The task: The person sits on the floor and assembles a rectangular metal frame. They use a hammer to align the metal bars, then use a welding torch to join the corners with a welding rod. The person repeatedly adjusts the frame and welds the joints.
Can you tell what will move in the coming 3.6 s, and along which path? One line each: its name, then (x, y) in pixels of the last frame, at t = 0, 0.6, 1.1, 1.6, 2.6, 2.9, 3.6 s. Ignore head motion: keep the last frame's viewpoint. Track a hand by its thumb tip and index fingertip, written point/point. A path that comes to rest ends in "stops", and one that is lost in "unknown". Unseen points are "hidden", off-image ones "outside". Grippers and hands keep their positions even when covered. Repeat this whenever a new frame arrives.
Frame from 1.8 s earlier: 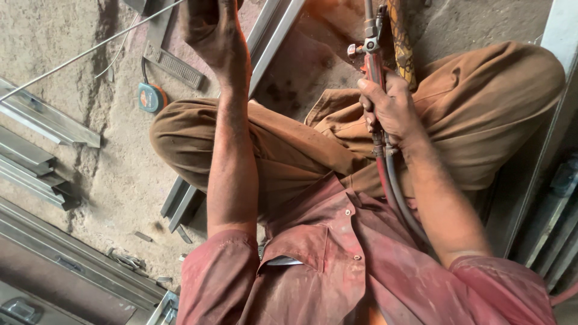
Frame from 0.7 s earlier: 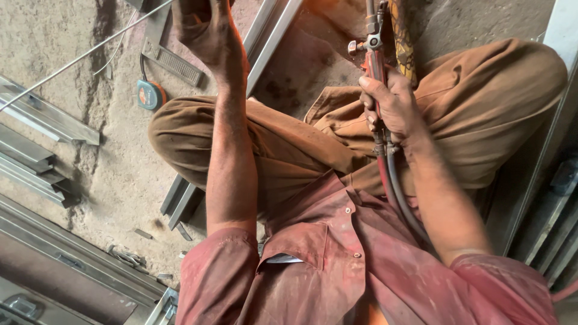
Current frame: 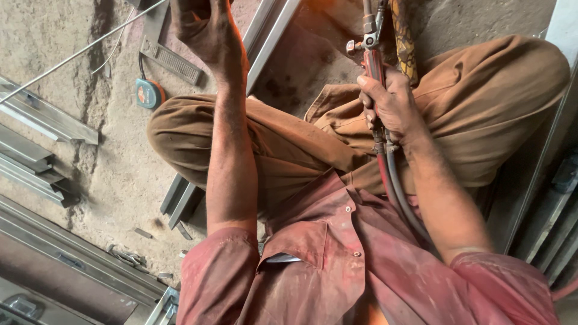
gas welding torch with red handle: (373, 63) (371, 63) (379, 61) (385, 62) (387, 71) (344, 107) (285, 168)
thin welding rod: (85, 49) (82, 51) (87, 51) (82, 62) (161, 167) (139, 145) (139, 145)
left hand: outside/(218, 5) outside/(221, 2) outside outside (139, 163)/(141, 164) (228, 139)/(215, 134) (259, 175)/(249, 174)
right hand: (362, 78)/(362, 79) (359, 78)/(363, 86) (365, 77)/(367, 77) (378, 76)/(376, 81) (374, 89)/(372, 86) (341, 132)/(335, 121) (285, 188)/(283, 177)

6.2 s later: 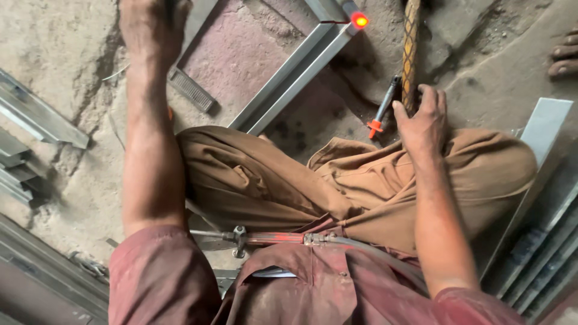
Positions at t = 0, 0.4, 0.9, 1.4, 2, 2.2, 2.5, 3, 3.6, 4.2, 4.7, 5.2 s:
hammer with yellow patterned handle: (410, 45) (410, 45) (411, 47) (432, 58) (420, 62) (419, 62) (433, 85) (419, 87) (400, 78) stops
flat rectangular steel block: hidden (279, 14) (285, 21) (260, 52) stops
left hand: (185, 8)/(179, 3) (273, 32)/(257, 13) (290, 74)/(266, 37) (300, 103)/(274, 55) (297, 103)/(272, 46) (297, 104)/(271, 47) (296, 106)/(267, 49) (297, 103)/(268, 49) (300, 89)/(275, 39) (311, 79)/(287, 37) (317, 51)/(297, 8) (321, 43)/(307, 11)
right hand: (397, 104)/(420, 87) (391, 102)/(416, 85) (405, 97)/(425, 78) (431, 90)/(450, 60) (423, 86)/(437, 57) (425, 81)/(438, 53) (435, 82)/(430, 77) (426, 87)/(412, 86) (408, 94)/(400, 105) outside outside (499, 144)/(507, 151)

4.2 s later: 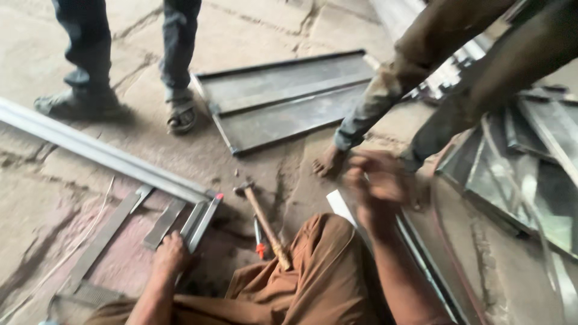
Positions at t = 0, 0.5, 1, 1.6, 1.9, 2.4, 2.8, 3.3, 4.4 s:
steel try square: (101, 242) (101, 242) (101, 242) (101, 242) (101, 242) (101, 242) (101, 242) (101, 242) (86, 275)
left hand: (207, 252)/(179, 233) (204, 229)/(181, 212) (204, 224)/(188, 212) (195, 219)/(187, 212) (195, 212)/(188, 220) (196, 212)/(189, 222) (195, 214)/(185, 214) (194, 216)/(188, 218) (95, 253)/(65, 255)
right hand: (349, 179)/(352, 163) (326, 189)/(328, 183) (326, 220)/(332, 221) (323, 221)/(330, 222) (322, 221)/(330, 224) (323, 221)/(330, 224) (323, 221)/(331, 224) (323, 220)/(330, 223) (338, 227)/(341, 229)

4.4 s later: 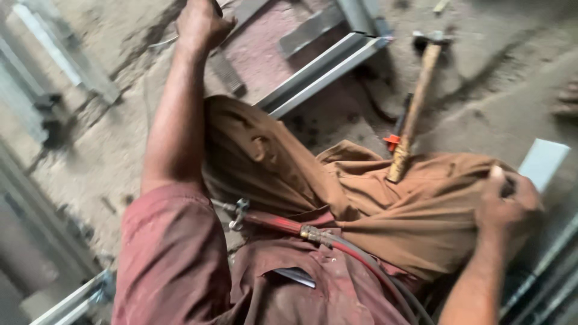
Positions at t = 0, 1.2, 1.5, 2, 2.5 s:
steel try square: (221, 45) (280, 38) (307, 44) (308, 72) (311, 69)
left hand: (238, 21)/(216, 5) (262, 48)/(277, 42) (302, 33)/(307, 31) (296, 63)/(293, 73) (302, 58)/(299, 68)
right hand: (499, 180)/(500, 184) (494, 167)/(496, 175) (497, 173)/(499, 181) (501, 189)/(503, 191) (500, 194)/(502, 199)

